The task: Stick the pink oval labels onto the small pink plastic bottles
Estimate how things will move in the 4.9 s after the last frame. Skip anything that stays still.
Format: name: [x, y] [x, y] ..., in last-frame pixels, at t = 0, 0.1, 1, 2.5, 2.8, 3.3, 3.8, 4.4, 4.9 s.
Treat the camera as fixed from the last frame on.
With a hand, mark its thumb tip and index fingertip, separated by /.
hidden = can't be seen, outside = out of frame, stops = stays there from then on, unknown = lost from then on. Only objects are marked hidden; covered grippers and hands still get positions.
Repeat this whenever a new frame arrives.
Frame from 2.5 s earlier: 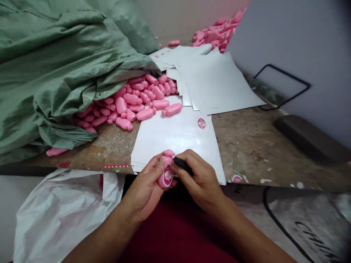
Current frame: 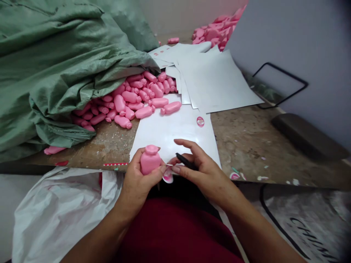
small pink plastic bottle: [150, 161] [146, 159] [162, 168] [163, 167] [163, 167] [161, 164] [160, 166] [165, 169] [164, 168]
pink oval label: [168, 175] [166, 172] [168, 173] [165, 169] stops
black pen-like tool: [186, 161] [194, 156] [183, 159] [183, 158] [182, 158] [183, 158] [182, 162] [183, 162] [186, 160]
left hand: [166, 164]/[156, 151] [164, 162]/[153, 148] [152, 151]/[165, 150] [154, 152]/[166, 150] [155, 152]/[165, 150] [168, 159]/[167, 150] [164, 159]/[166, 152] [160, 156]/[169, 153] [158, 154]/[167, 151]
right hand: [173, 165]/[173, 144] [177, 158]/[176, 148] [169, 160]/[172, 170] [167, 158]/[170, 168] [167, 158]/[170, 167] [167, 159]/[167, 163] [167, 160]/[176, 172] [169, 162]/[172, 172] [170, 160]/[172, 169]

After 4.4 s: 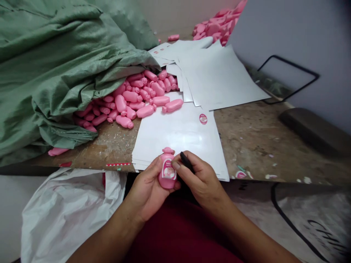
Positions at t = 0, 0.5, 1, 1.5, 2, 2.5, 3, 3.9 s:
small pink plastic bottle: [168, 169] [167, 167] [167, 167] [166, 167] [166, 167] [161, 163] [162, 165] [165, 165]
pink oval label: [169, 170] [170, 169] [170, 169] [169, 168] [169, 169] [166, 172] [164, 163] [166, 168]
black pen-like tool: [186, 161] [189, 160] [188, 160] [187, 159] [185, 161] [180, 162] [190, 172] [193, 162]
left hand: [163, 155]/[171, 152] [160, 153]/[169, 150] [160, 155]/[169, 150] [159, 154]/[168, 150] [162, 155]/[169, 150] [168, 160]/[166, 151] [165, 161]/[165, 151] [180, 182]/[167, 150]
right hand: [172, 162]/[175, 172] [172, 159]/[175, 169] [172, 160]/[175, 169] [172, 159]/[174, 167] [173, 161]/[178, 170] [172, 163]/[175, 165] [175, 173]/[170, 170] [173, 169]/[177, 160]

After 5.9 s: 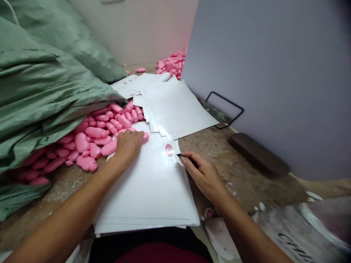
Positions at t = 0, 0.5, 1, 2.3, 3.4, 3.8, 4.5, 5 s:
black pen-like tool: [185, 158] [181, 144] [181, 146] [180, 152] [168, 203] [151, 216] [151, 214] [151, 213]
small pink plastic bottle: [140, 137] [146, 172] [166, 166] [166, 165] [132, 205] [131, 221] [132, 219] [133, 218]
pink oval label: [169, 150] [169, 150] [169, 150] [170, 151] [152, 213] [136, 233] [135, 228] [137, 225]
left hand: [143, 138]/[143, 138] [145, 172]/[149, 167] [159, 170]/[168, 166] [162, 169]/[172, 167] [134, 189]/[140, 182] [118, 196]/[138, 194] [120, 198]/[138, 194] [126, 202]/[139, 195]
right hand: [182, 158]/[178, 159] [179, 146]/[175, 145] [179, 147]/[175, 147] [175, 151]/[168, 149] [151, 211]/[155, 205] [135, 224]/[141, 203] [136, 218]/[140, 202] [136, 218]/[140, 201]

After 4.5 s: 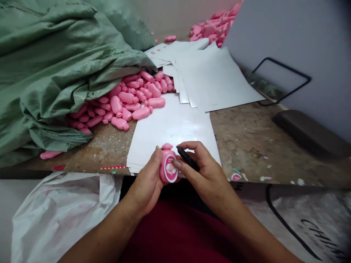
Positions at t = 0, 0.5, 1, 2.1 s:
small pink plastic bottle: [167, 164] [167, 163] [168, 160] [75, 200]
left hand: [157, 146]/[172, 147] [162, 150]/[172, 148] [179, 157]/[175, 148] [81, 201]/[81, 186]
right hand: [174, 160]/[176, 151] [174, 159]/[176, 150] [178, 158]/[176, 154] [180, 164]/[179, 161]

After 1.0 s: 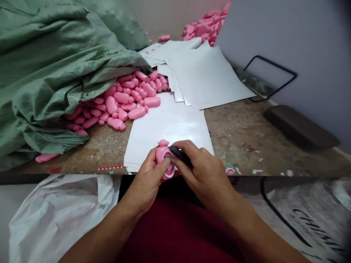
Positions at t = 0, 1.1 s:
black pen-like tool: [180, 156] [185, 162]
small pink plastic bottle: [163, 157] [73, 202]
left hand: [174, 154]/[171, 146] [79, 202]/[79, 188]
right hand: [173, 156]/[172, 152] [176, 162]/[175, 159]

